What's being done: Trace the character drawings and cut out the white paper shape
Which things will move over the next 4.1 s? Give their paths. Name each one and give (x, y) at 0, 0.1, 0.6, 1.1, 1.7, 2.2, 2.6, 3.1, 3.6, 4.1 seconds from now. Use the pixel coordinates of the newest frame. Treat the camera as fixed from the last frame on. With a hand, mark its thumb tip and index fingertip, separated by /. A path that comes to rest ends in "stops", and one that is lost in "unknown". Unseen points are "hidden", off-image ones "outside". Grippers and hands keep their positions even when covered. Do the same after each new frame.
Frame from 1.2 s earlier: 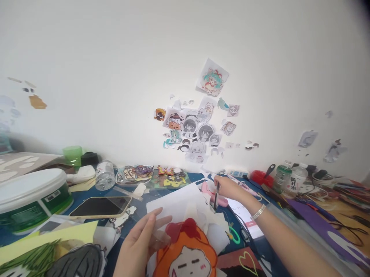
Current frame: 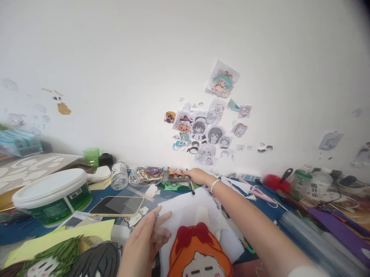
black and clear pen: (191, 185) (191, 184) (191, 193) (184, 192) (173, 199) (187, 195) (189, 182) (187, 178) (187, 176) (187, 174)
clear plastic sheet: (168, 227) (167, 226) (166, 227) (163, 222) (160, 222) (160, 222) (161, 221) (165, 222) (173, 225) (173, 225)
left hand: (155, 211)/(160, 207) (155, 211)/(160, 207) (155, 210)/(159, 208) (156, 209)/(160, 206) (151, 212)/(154, 207) (151, 212)/(153, 207) (152, 211)/(155, 206) (154, 212)/(158, 206) (161, 215)/(165, 211) (162, 215)/(166, 211)
right hand: (188, 178)/(184, 179) (188, 176)/(185, 178) (188, 190)/(185, 187) (184, 186)/(184, 184) (177, 185)/(174, 183) (188, 187)/(183, 183) (192, 177)/(190, 177) (192, 178)/(189, 174) unknown

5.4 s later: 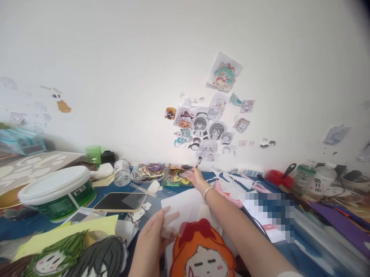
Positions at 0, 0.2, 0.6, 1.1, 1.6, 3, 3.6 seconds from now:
black and clear pen: (193, 164) (194, 163) (190, 171) (180, 188) (182, 188) (188, 191) (185, 179)

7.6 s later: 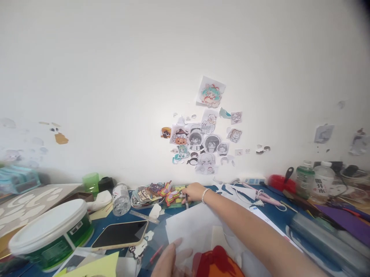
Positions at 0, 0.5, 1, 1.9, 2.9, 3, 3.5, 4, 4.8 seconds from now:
black and clear pen: (187, 200) (181, 192) (207, 215) hidden (228, 217) (227, 226) (236, 195) (235, 171) (221, 189)
orange-haired character cutout: (217, 266) (217, 266) (217, 266) (217, 266) (203, 270) (198, 269) (201, 230) (210, 185) (206, 192)
white paper sheets: (202, 239) (202, 239) (202, 239) (202, 239) (199, 247) (195, 247) (204, 224) (212, 185) (207, 192)
clear plastic sheet: hidden hidden (190, 243) hidden (170, 207) stops
bunch of colorful character cutouts: (172, 193) (170, 191) (163, 192) stops
right hand: (183, 205)/(186, 197) (177, 187)/(177, 182) (191, 226)/(187, 222) unknown

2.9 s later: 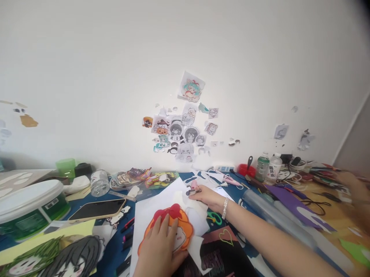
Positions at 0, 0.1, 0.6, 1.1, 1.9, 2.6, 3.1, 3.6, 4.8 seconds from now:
black and clear pen: (192, 192) (190, 198) (199, 173) (205, 159) (192, 172) (213, 267) (220, 269) outside (184, 236)
orange-haired character cutout: (168, 231) (164, 231) (167, 200) (184, 171) (181, 176) stops
white paper sheets: (166, 215) (164, 215) (171, 196) (186, 170) (182, 177) stops
black book with pink lettering: (219, 260) (219, 260) (219, 260) (219, 260) (219, 260) (219, 260) outside outside outside
left hand: (176, 250)/(177, 221) (169, 247)/(175, 218) (161, 223)/(165, 204) (164, 225)/(161, 206) (187, 268)/(185, 233) (182, 265)/(180, 237) unknown
right hand: (189, 198)/(191, 194) (186, 203)/(190, 197) (191, 188)/(193, 178) (200, 167)/(202, 164) (192, 167)/(194, 168) (215, 237)/(205, 229) (224, 233)/(215, 225) outside/(214, 261) (198, 227)/(193, 219)

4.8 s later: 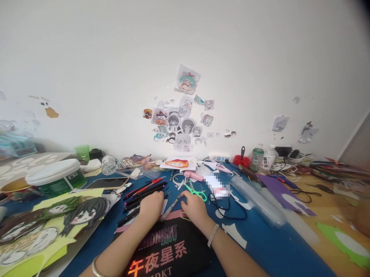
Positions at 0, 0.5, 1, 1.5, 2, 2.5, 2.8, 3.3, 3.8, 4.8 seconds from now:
black and clear pen: (172, 207) (171, 197) (164, 184) (184, 185) (175, 176) (176, 177) (178, 179) (185, 184) (190, 187) (178, 197)
left hand: (161, 197)/(161, 199) (169, 199)/(163, 200) (152, 195)/(155, 196) (177, 192)/(178, 200) (172, 185)/(172, 192) (173, 186)/(173, 193) (174, 188)/(175, 195) (179, 193)/(179, 201) unknown
right hand: (184, 202)/(181, 196) (184, 202)/(181, 202) (177, 194)/(175, 198) (201, 180)/(179, 184) (197, 180)/(186, 183) (192, 183)/(183, 184) (190, 185)/(181, 192) (189, 187)/(186, 200) (190, 185)/(185, 189) (185, 195)/(181, 192)

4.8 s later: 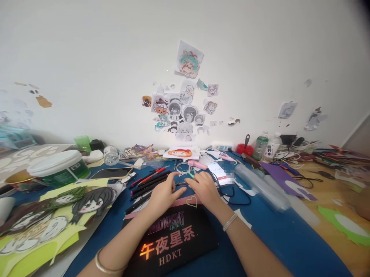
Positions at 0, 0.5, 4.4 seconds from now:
black and clear pen: (183, 185) hidden (215, 147)
left hand: (184, 187)/(180, 175) (190, 198)/(185, 176) unknown
right hand: (190, 183)/(186, 181) (183, 192)/(184, 189) (222, 144)/(218, 146)

